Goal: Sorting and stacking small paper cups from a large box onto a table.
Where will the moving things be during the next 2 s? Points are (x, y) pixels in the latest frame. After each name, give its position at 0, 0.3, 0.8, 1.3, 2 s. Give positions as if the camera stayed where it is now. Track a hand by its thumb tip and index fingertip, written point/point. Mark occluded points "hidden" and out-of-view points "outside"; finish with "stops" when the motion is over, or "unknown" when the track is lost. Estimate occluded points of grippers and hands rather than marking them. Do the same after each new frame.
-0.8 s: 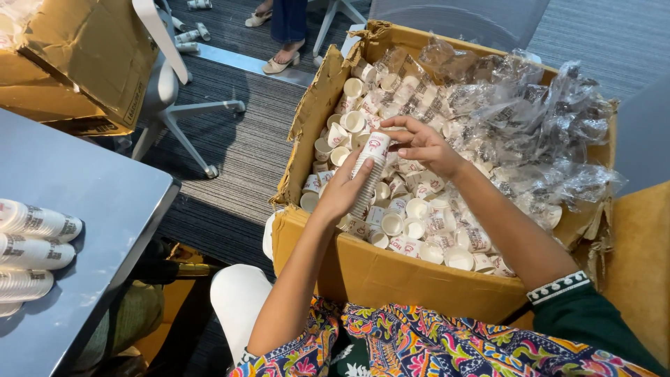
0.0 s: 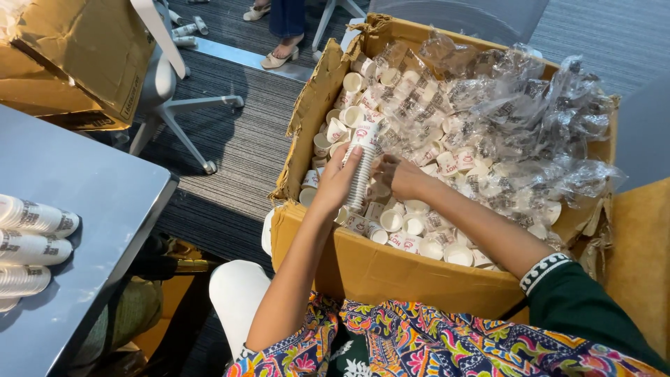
stack of white paper cups: (359, 170) (370, 181) (364, 172) (357, 166) (359, 164)
small white paper cup with red print: hidden (387, 148) (374, 136) (363, 129) (366, 124)
clear plastic wrapper: (406, 120) (406, 120) (405, 120) (404, 119) (442, 92)
left hand: (356, 148)/(360, 142) (372, 162)/(376, 158) (368, 156)/(362, 140) (354, 148)/(355, 137) (356, 148)/(362, 139)
right hand: (393, 186)/(377, 181) (389, 144)/(393, 138) (398, 134)/(391, 127) (397, 164)/(388, 162) (451, 92)/(468, 78)

